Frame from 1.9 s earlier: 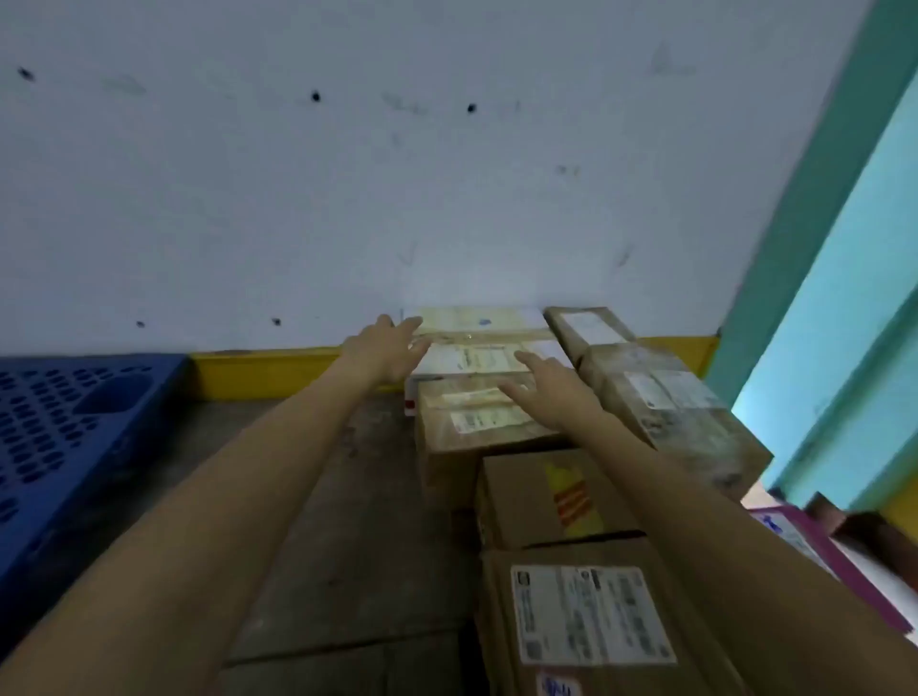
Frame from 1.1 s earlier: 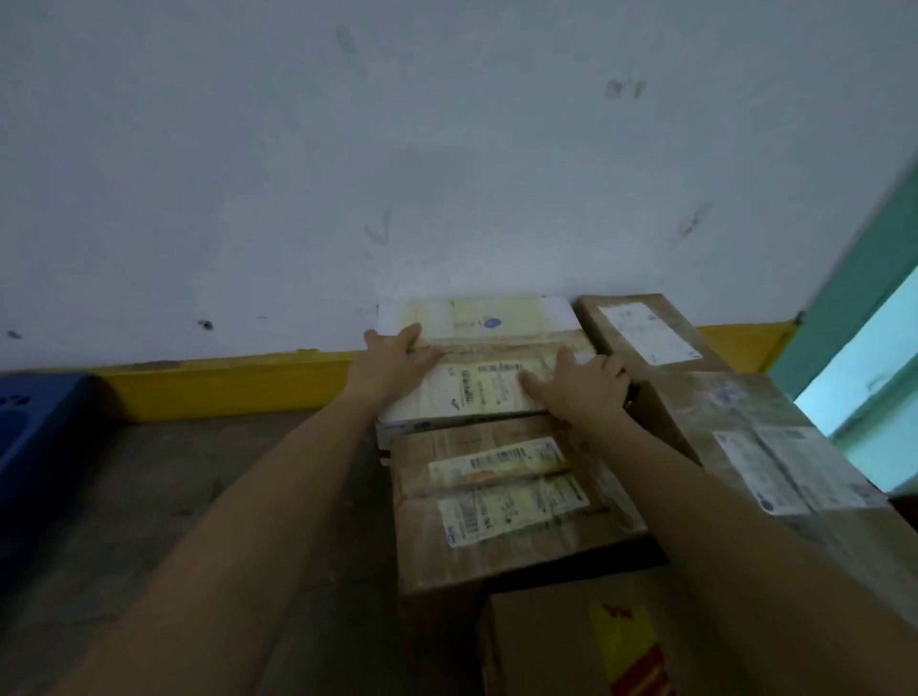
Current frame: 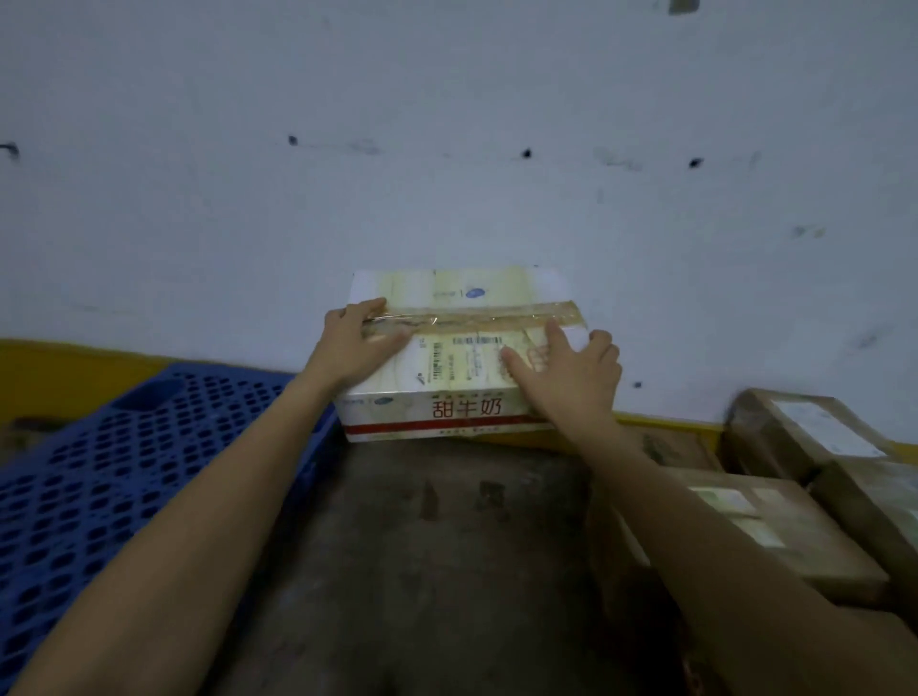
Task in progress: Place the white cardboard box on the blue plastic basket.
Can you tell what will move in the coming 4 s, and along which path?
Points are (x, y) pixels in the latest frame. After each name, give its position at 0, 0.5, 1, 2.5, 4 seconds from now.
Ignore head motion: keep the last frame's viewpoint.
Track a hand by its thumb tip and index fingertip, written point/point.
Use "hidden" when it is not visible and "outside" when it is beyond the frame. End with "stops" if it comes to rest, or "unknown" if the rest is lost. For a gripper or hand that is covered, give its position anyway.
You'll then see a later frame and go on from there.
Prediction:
white cardboard box with red stripe: (462, 344) (161, 395) (135, 424) (226, 378) (231, 354)
left hand: (411, 327)/(382, 298) (30, 383)/(36, 345) (20, 410)/(32, 378) (138, 352)/(143, 335) (335, 375)/(352, 345)
right hand: (506, 344)/(554, 316) (126, 406)/(223, 367) (84, 425)/(170, 399) (152, 378)/(218, 354) (343, 528)/(411, 450)

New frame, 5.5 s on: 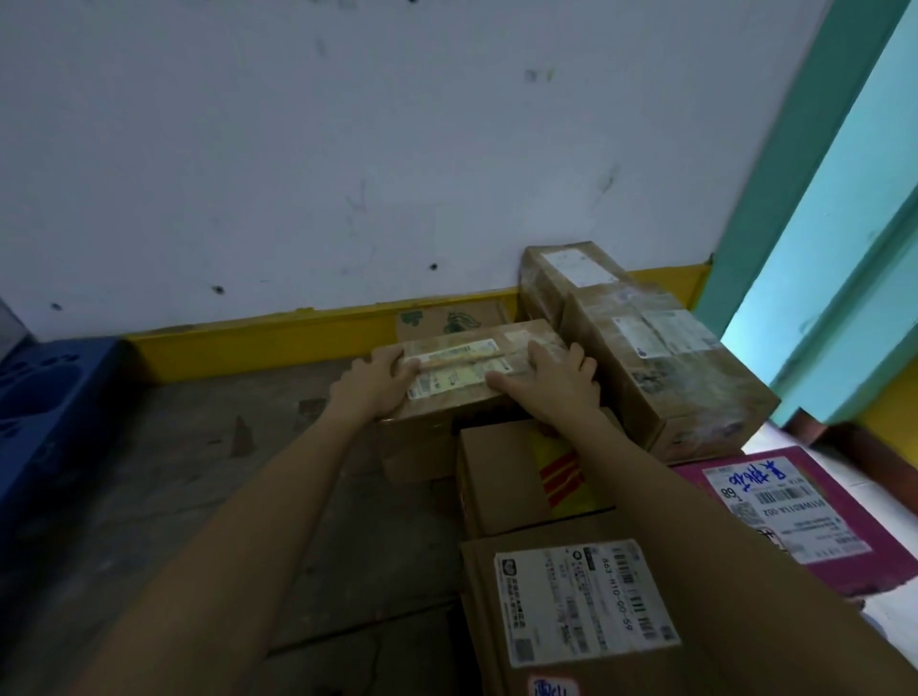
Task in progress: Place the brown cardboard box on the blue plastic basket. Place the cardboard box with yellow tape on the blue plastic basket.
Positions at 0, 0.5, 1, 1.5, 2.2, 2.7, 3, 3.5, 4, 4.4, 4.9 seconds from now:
brown cardboard box with pale yellow labels and handwriting: (462, 376) (415, 380) (86, 434) outside outside outside outside outside outside outside outside
left hand: (418, 358)/(398, 346) (364, 344)/(346, 327) outside outside outside outside outside outside outside outside outside
right hand: (488, 373)/(531, 339) (448, 365)/(493, 321) (94, 411)/(199, 327) outside outside outside outside outside outside outside outside/(51, 593)

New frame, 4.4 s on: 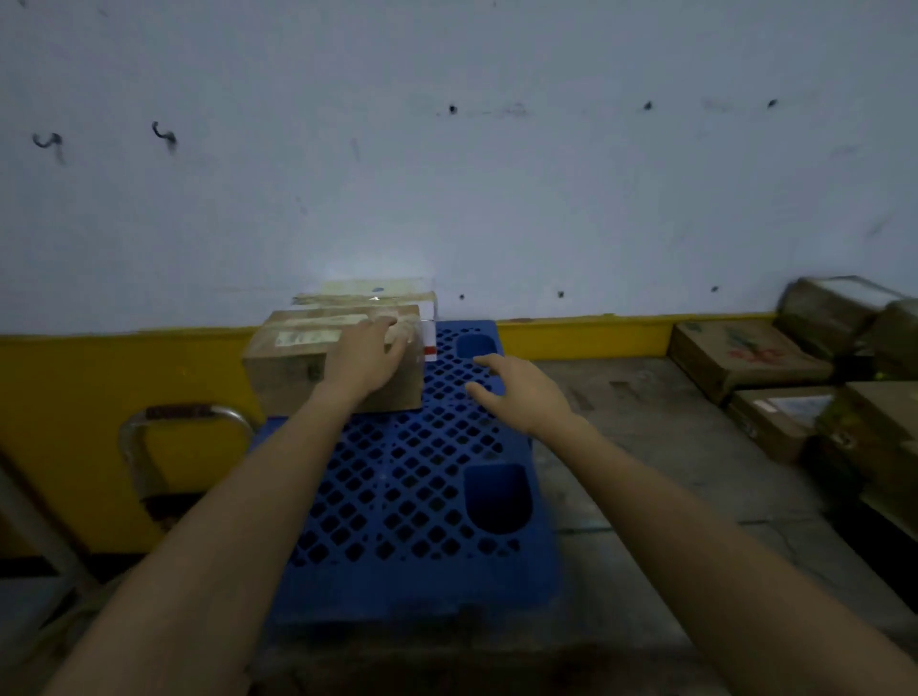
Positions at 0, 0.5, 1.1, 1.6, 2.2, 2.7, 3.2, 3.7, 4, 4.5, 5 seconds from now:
cardboard box with yellow and red tape: (875, 416) (875, 416) (875, 416) (886, 414) (879, 415) (857, 388) (700, 387) (456, 444) (351, 448) (298, 429) (318, 417)
left hand: (404, 331)/(394, 316) (658, 373)/(630, 351) (869, 368)/(834, 346) (907, 393)/(852, 371) (913, 397)/(848, 373) (883, 363)/(825, 336) (725, 366)/(678, 345) (455, 430)/(417, 410) (330, 427)/(298, 410) (264, 400)/(252, 388) (276, 386)/(269, 374)
right hand: (464, 379)/(473, 351) (726, 439)/(715, 407) outside outside outside outside (791, 386)/(787, 341) (509, 444)/(527, 387) (380, 439)/(409, 387) (298, 413)/(340, 383) (302, 403)/(350, 374)

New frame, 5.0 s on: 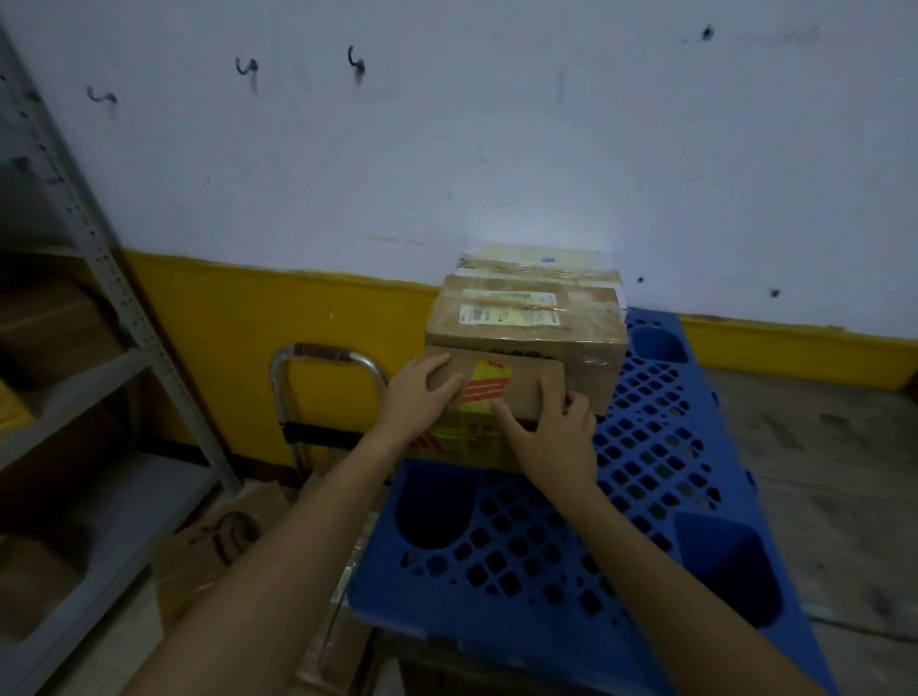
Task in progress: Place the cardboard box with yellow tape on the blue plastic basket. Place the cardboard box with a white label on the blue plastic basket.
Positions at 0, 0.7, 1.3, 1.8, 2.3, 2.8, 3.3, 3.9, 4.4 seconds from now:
left hand: (461, 369)/(448, 350) (476, 378)/(457, 352) (583, 376)/(576, 355) outside outside outside outside outside outside
right hand: (496, 399)/(543, 369) (513, 404)/(554, 369) (607, 441)/(619, 400) outside outside outside outside outside outside

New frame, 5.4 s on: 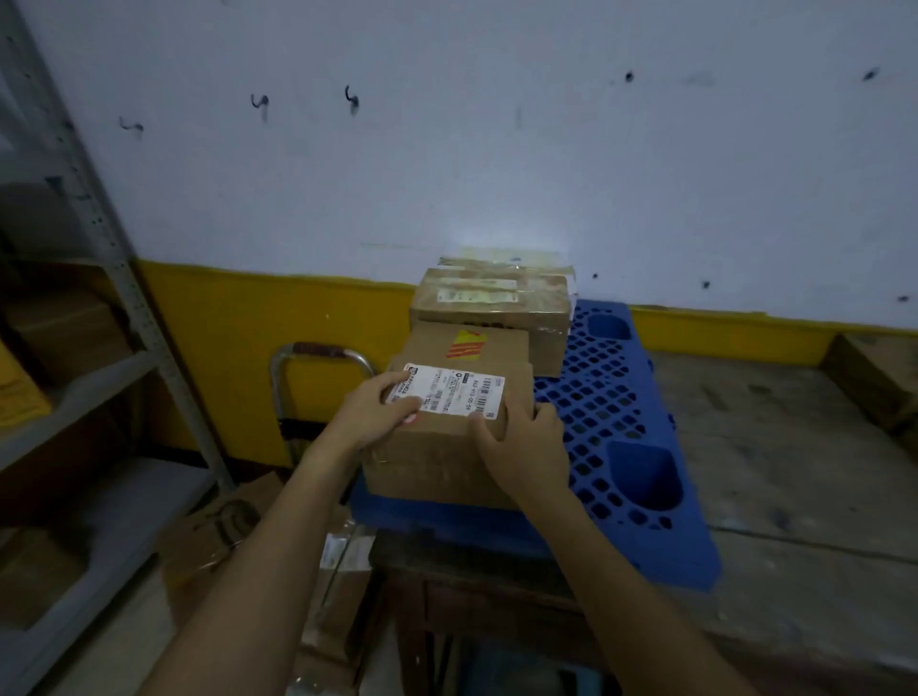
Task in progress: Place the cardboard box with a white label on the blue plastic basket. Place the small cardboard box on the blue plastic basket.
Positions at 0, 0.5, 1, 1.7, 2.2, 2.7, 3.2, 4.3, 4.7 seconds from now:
left hand: (422, 393)/(410, 366) (417, 390)/(408, 363) (524, 339)/(514, 315) outside outside outside outside outside outside
right hand: (477, 408)/(504, 393) (469, 407)/(499, 382) (584, 419)/(588, 383) outside outside outside outside outside outside

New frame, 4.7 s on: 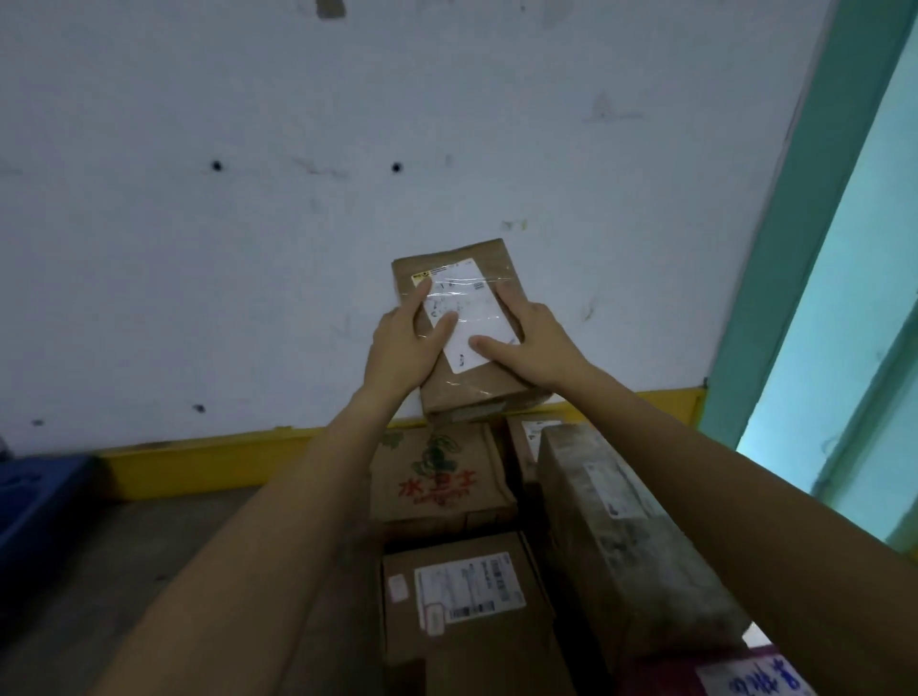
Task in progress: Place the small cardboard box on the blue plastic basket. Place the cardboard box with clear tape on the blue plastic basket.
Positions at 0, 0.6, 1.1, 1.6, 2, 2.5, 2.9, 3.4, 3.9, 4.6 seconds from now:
small narrow cardboard box with white label: (468, 327) (274, 417) (53, 487) (10, 501) (36, 471) (56, 456) (50, 458) (32, 447) stops
left hand: (450, 307)/(423, 274) (205, 404)/(196, 363) outside outside outside outside outside outside (61, 436)/(96, 398) (597, 473)/(576, 428)
right hand: (462, 335)/(488, 285) (220, 436)/(285, 374) outside/(33, 436) outside outside/(10, 424) outside/(34, 409) outside/(18, 416) outside/(20, 429) (72, 571)/(138, 473) (643, 536)/(652, 463)

